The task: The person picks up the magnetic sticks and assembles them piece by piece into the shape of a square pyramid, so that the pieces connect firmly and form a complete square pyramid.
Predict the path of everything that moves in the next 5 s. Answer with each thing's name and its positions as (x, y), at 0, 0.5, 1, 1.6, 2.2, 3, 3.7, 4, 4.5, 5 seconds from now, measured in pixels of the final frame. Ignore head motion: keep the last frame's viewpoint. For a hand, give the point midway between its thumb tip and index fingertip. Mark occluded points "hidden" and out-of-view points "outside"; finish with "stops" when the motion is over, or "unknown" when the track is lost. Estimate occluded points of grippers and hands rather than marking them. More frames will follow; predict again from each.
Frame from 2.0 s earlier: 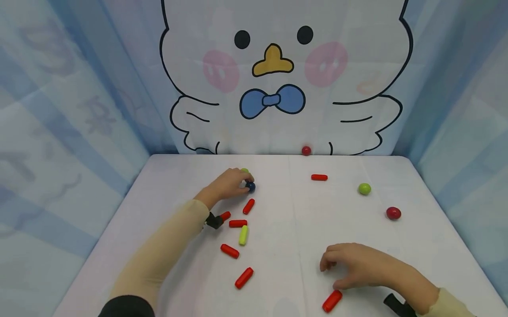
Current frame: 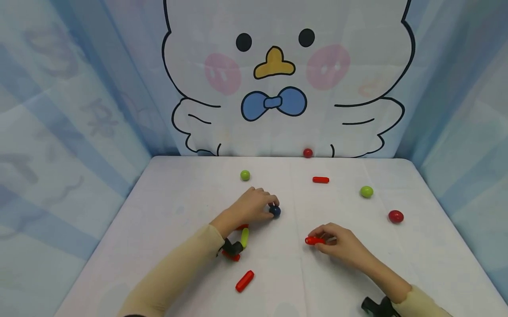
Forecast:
dark blue magnetic ball: (275, 212) (281, 218) (282, 221) stops
red magnetic stick: (315, 240) (311, 229) (304, 221) (300, 221) stops
red magnetic ball: (396, 217) (396, 217) (396, 217) (396, 217) (396, 217) (396, 217) (398, 216) (399, 216) (391, 216) (370, 216)
left hand: (276, 210) (282, 217) (284, 220) (286, 221) stops
right hand: (312, 241) (309, 229) (302, 222) (299, 220) (302, 219) (336, 209) (381, 210) (394, 215) (387, 217) (366, 216)

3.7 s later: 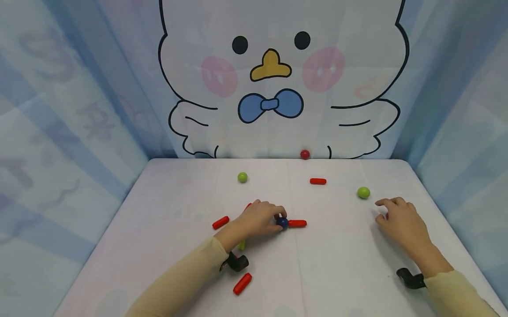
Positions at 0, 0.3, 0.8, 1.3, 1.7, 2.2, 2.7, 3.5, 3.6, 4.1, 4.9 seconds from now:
red magnetic ball: (395, 217) (396, 217) (387, 217) (366, 217) (349, 218) (328, 219) (317, 220) (311, 222) stops
right hand: (378, 211) (391, 215) (384, 217) (363, 217) (346, 219) (326, 220) (316, 220) (316, 212) (316, 210) (320, 196) (323, 186)

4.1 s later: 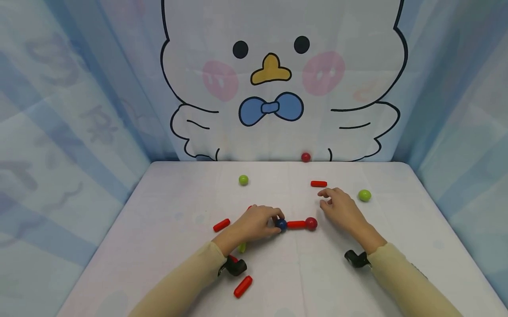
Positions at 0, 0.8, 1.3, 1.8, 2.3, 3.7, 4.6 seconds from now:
dark blue magnetic ball: (282, 225) (282, 225) (281, 224) (280, 225) (280, 226) (286, 234) (284, 237)
red magnetic stick: (296, 225) (296, 225) (294, 222) (293, 219) (289, 217) (287, 221) (284, 222)
red magnetic ball: (311, 224) (311, 224) (309, 218) (304, 213) (298, 208) (287, 209) (286, 209)
red magnetic stick: (319, 184) (320, 186) (324, 195) (320, 205) (316, 209) (301, 211) (298, 209)
left hand: (283, 225) (283, 225) (282, 224) (282, 225) (282, 227) (288, 235) (289, 208)
right hand: (321, 198) (324, 188) (326, 197) (324, 207) (319, 211) (304, 210) (335, 193)

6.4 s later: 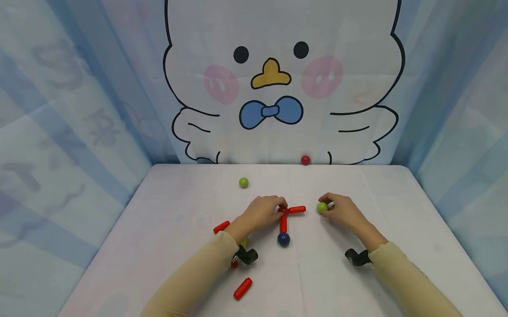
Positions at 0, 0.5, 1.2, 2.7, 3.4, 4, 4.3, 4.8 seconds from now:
dark blue magnetic ball: (283, 239) (283, 239) (283, 239) (276, 219) (277, 211) stops
red magnetic stick: (283, 224) (283, 224) (283, 224) (288, 215) (290, 211) stops
red magnetic ball: (283, 210) (284, 211) (284, 211) (301, 208) stops
red magnetic stick: (297, 210) (297, 210) (297, 212) (306, 221) stops
green magnetic ball: (322, 208) (312, 211) (311, 215) (313, 235) (308, 238) stops
left hand: (285, 211) (286, 212) (287, 211) (276, 218) (275, 207) (261, 217) (254, 236) (247, 246)
right hand: (322, 207) (310, 210) (301, 207) (306, 214) stops

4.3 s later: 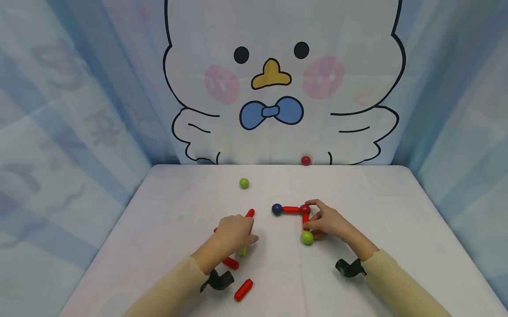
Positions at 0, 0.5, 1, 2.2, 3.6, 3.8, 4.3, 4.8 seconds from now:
lime green magnetic stick: (243, 250) (253, 247) (262, 243) (293, 236) stops
left hand: (254, 237) (248, 247) (261, 241) (291, 233) (262, 207) (260, 198) (250, 185) (253, 189)

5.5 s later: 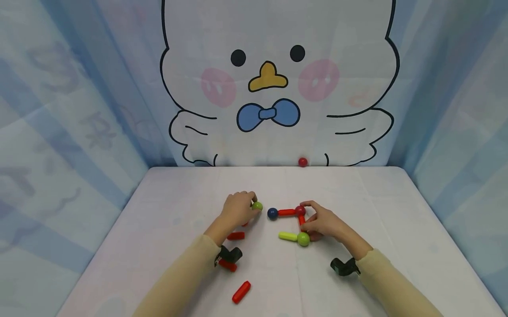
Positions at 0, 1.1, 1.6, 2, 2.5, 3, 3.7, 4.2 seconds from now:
green magnetic ball: (257, 207) (274, 235) stops
red magnetic stick: (247, 217) (247, 217) (247, 217) (247, 216) (248, 215) (257, 215) (267, 219) (272, 223)
left hand: (259, 207) (276, 234) (274, 237) (253, 219) (252, 215) (261, 216) (270, 213) (274, 215)

